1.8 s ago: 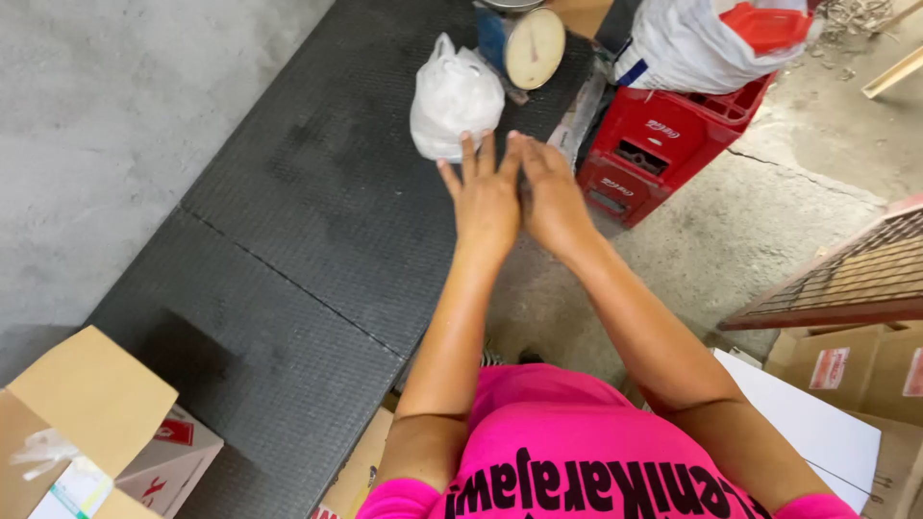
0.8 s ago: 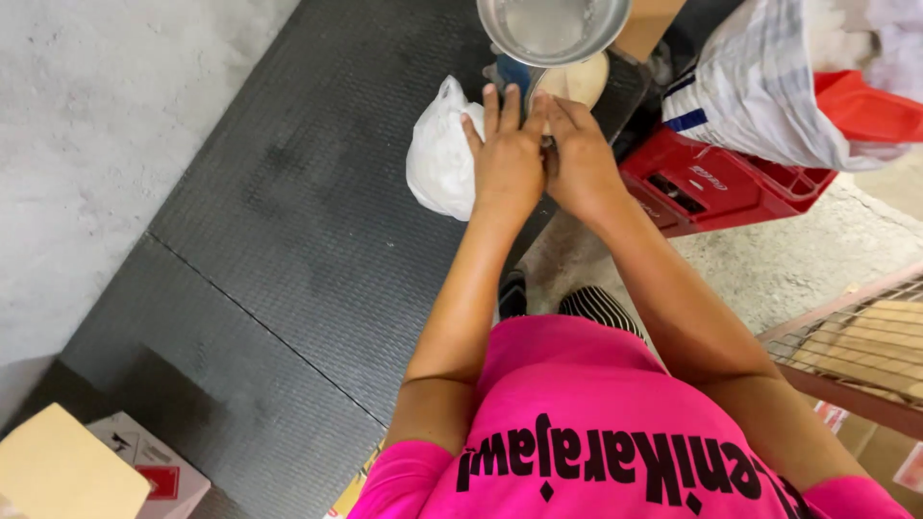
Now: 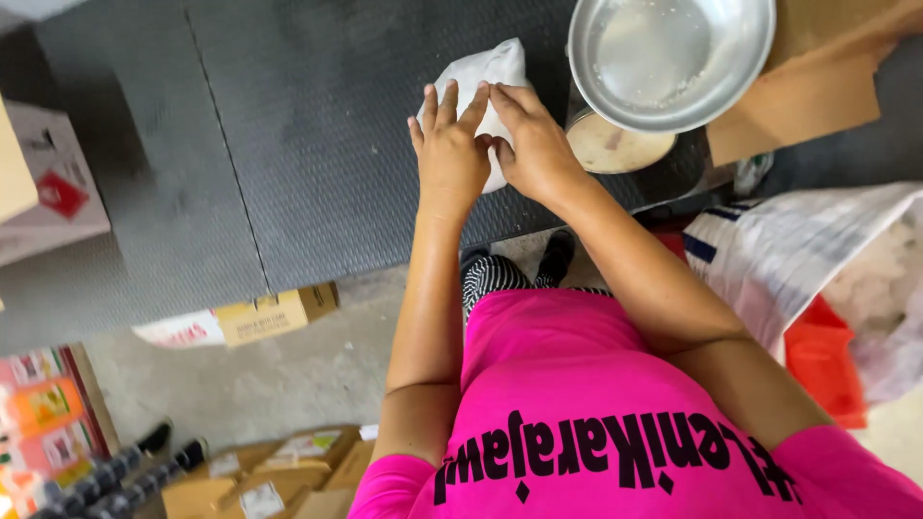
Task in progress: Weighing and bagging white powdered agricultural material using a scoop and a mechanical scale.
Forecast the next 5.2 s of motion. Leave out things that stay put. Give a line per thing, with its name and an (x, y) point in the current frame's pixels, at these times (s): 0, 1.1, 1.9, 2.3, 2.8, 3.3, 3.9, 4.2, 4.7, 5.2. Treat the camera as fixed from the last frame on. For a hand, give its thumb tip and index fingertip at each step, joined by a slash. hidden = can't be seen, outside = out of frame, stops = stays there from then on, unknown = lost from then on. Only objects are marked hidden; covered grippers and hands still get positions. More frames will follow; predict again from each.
thin white plastic bag: (482, 81) (480, 122) (465, 121) (458, 128) (452, 147) (474, 138) (664, 66) (673, 73) (719, 52) (715, 38)
left hand: (482, 140)/(480, 85) (469, 171)/(461, 155) (477, 152)/(467, 144) (487, 197)/(436, 136) (389, 157)/(388, 177) (405, 183)/(407, 165) (540, 45)/(552, 27) (597, 35)/outside (621, 84)/outside (629, 98)/(647, 11)
right hand: (496, 141)/(492, 84) (512, 133)/(513, 116) (477, 130)/(489, 87) (470, 141)/(487, 139) (499, 136)/(494, 123) (538, 72)/(529, 59) (877, 8)/outside (772, 96)/(755, 92) (833, 59)/(857, 13) (795, 90)/(812, 24)

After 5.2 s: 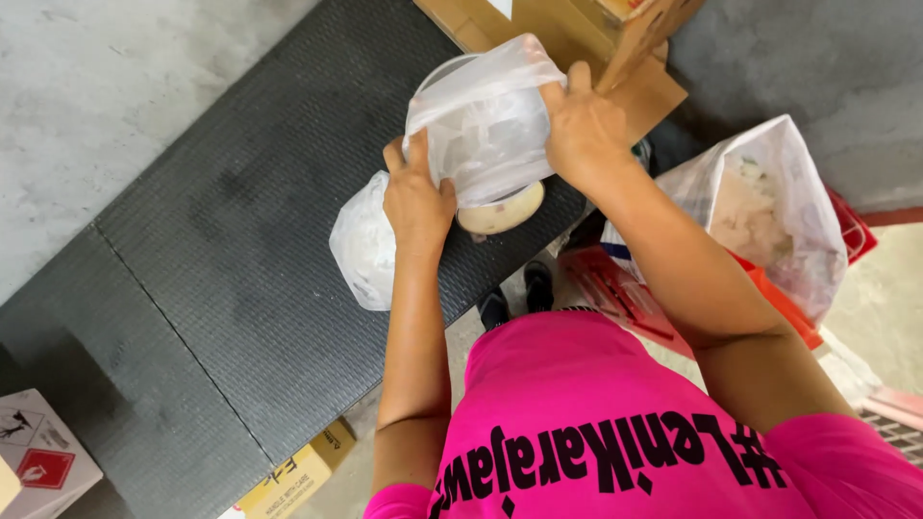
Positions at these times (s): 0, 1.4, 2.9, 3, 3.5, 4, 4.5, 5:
thin white plastic bag: (483, 123) (483, 121) (483, 121) (483, 121) (483, 121) (483, 121) (483, 121) (443, 135)
red plastic scoop: (779, 303) (743, 306) (747, 285) (747, 289) (744, 265) (838, 263) (581, 179) (459, 136)
left hand: (447, 184)/(421, 128) (729, 293)/(737, 256) (710, 273)/(684, 282) (711, 271)/(684, 283) (724, 278)/(690, 285) (718, 252)/(697, 254) (450, 197)/(428, 162) (427, 190)/(395, 139)
right hand: (564, 131)/(547, 86) (770, 334)/(787, 311) (764, 307)/(780, 298) (770, 311)/(784, 301) (769, 293)/(782, 287) (896, 308)/(922, 305) (622, 207)/(641, 184) (471, 127)/(478, 129)

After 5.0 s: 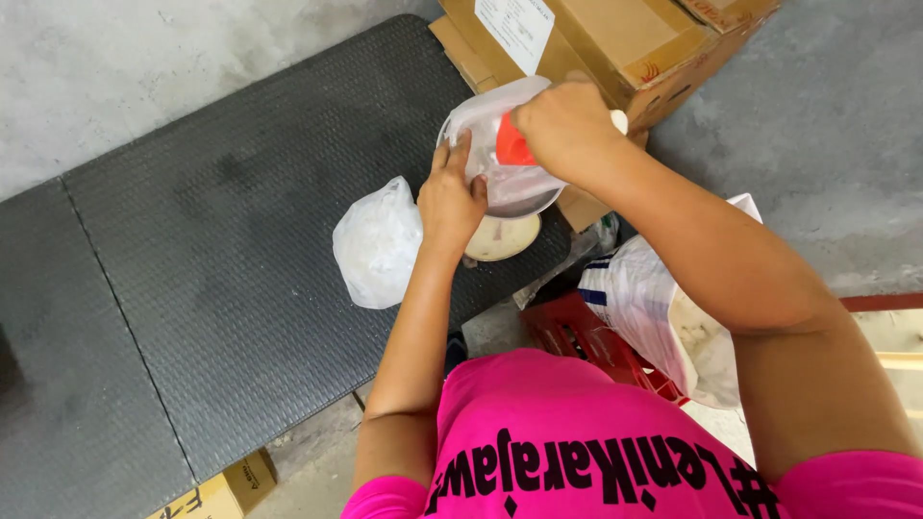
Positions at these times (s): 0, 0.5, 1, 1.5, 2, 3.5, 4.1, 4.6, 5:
thin white plastic bag: (490, 144) (508, 144) (510, 132) (510, 132) (510, 132) (510, 132) (510, 132) (470, 146) (482, 137)
red plastic scoop: (515, 141) (567, 148) (748, 220) (803, 317) (737, 283) (824, 285) (641, 196) (490, 139) (509, 164)
left hand: (478, 182)/(463, 129) (491, 188)/(477, 133) (665, 225)/(671, 180) (722, 316)/(735, 277) (706, 323)/(707, 282) (733, 271)/(739, 231) (531, 206)/(521, 167) (456, 189)/(434, 155) (451, 183)/(430, 146)
right hand: (537, 131)/(541, 134) (591, 167)/(605, 153) (778, 250)/(790, 251) (813, 343)/(829, 348) (737, 301)/(743, 301) (846, 323)/(862, 324) (678, 224)/(695, 214) (521, 143)/(516, 139) (537, 175)/(544, 157)

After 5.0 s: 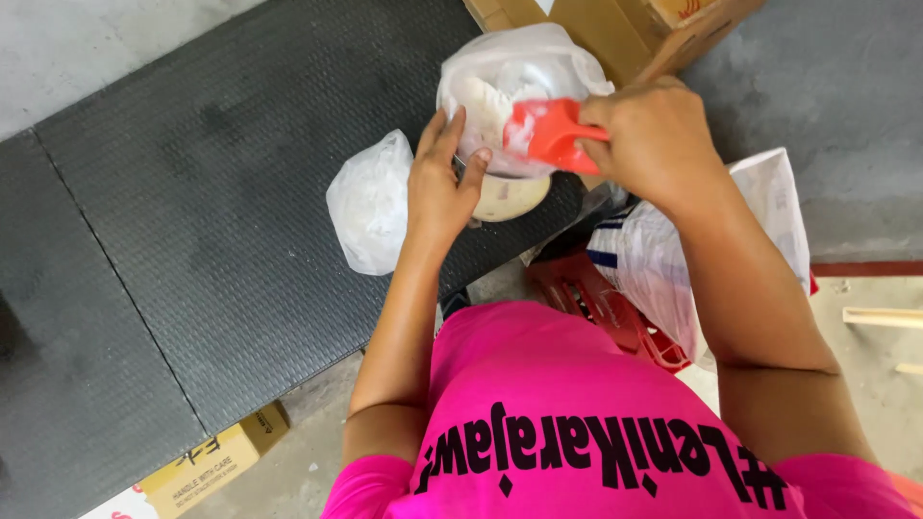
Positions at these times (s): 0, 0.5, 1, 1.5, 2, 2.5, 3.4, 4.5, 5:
red plastic scoop: (551, 134) (679, 151) (848, 248) (774, 305) (757, 275) (782, 280) (714, 211) (498, 123) (487, 110)
left hand: (483, 153)/(460, 110) (600, 165)/(592, 109) (764, 251)/(778, 202) (735, 294)/(764, 257) (740, 295)/(761, 256) (750, 293)/(776, 253) (636, 225)/(624, 178) (504, 237)/(500, 187) (508, 234)/(501, 184)
right hand: (582, 148)/(592, 126) (718, 182)/(733, 189) (870, 292)/(881, 302) (781, 331)/(796, 330) (747, 301)/(773, 296) (790, 305)/(805, 301) (750, 247)/(768, 246) (521, 132)/(528, 113) (516, 127)/(512, 120)

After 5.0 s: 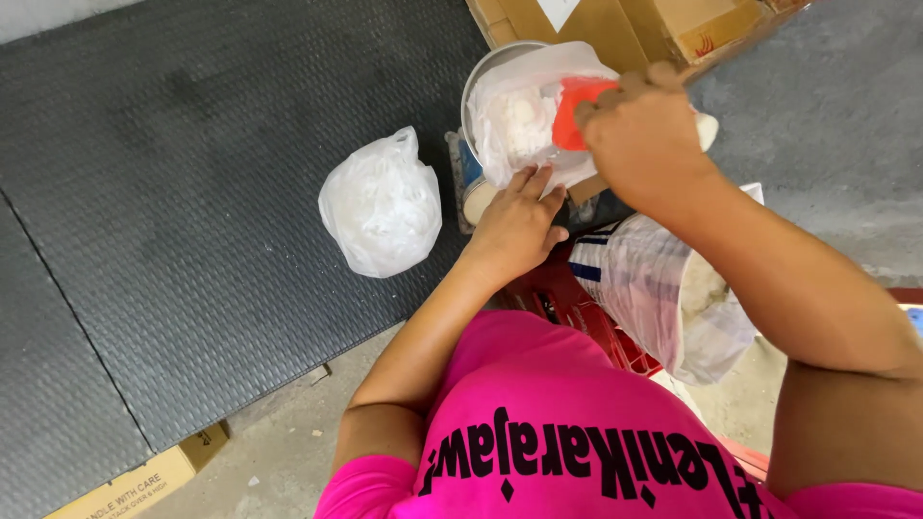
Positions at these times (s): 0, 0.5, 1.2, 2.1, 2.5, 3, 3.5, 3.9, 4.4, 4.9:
red plastic scoop: (577, 112) (736, 197) (754, 348) (727, 300) (740, 302) (825, 320) (794, 275) (695, 196) (602, 127) (636, 113)
left hand: (561, 238)/(560, 188) (696, 285)/(708, 241) (740, 356)/(764, 322) (728, 347)/(737, 316) (740, 345)/(748, 313) (796, 323)/(816, 284) (722, 293)/(734, 250) (596, 255)/(582, 214) (556, 228)/(537, 179) (540, 220)/(519, 176)
right hand: (605, 134)/(601, 127) (765, 230)/(773, 230) (760, 373)/(770, 370) (725, 330)/(735, 318) (741, 328)/(754, 313) (831, 354)/(846, 353) (819, 311)/(832, 304) (728, 220)/(742, 207) (634, 130)/(636, 130) (671, 144)/(687, 128)

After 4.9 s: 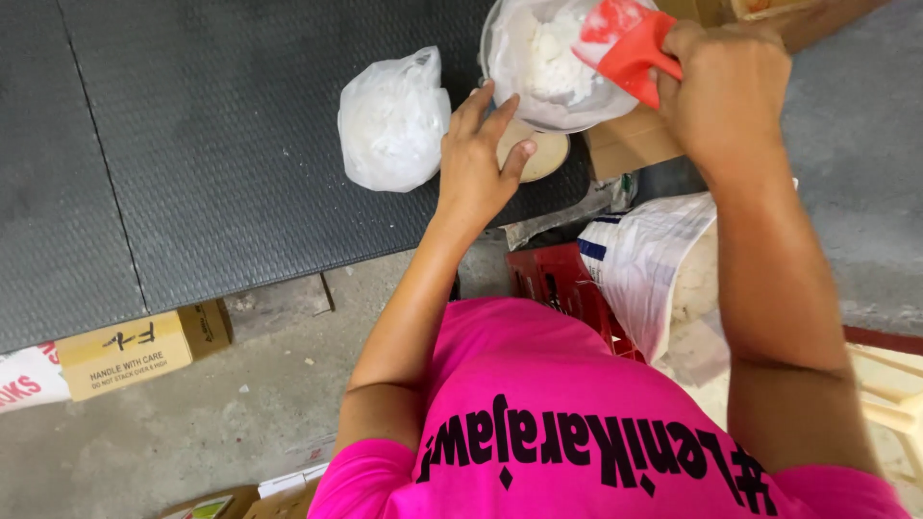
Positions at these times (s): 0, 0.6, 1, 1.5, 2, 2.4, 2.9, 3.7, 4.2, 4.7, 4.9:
red plastic scoop: (627, 46) (747, 208) (802, 306) (721, 343) (703, 328) (704, 331) (780, 367) (729, 230) (599, 73) (610, 42) (647, 66)
left hand: (528, 149)/(514, 101) (658, 254)/(666, 210) (720, 335)/(732, 301) (695, 332)/(696, 328) (687, 344)/(690, 343) (684, 347)/(689, 345) (705, 361)/(737, 346) (574, 235)/(584, 200) (511, 149)/(498, 95) (518, 132)/(499, 79) (524, 149)/(503, 91)
right hand: (660, 82)/(675, 65) (772, 244)/(786, 245) (821, 340)/(833, 351) (741, 358)/(735, 349) (709, 354)/(716, 343) (708, 352)/(717, 339) (795, 393)/(809, 389) (769, 262)/(791, 254) (636, 100)/(634, 97) (642, 81)/(642, 81) (685, 108)/(696, 100)

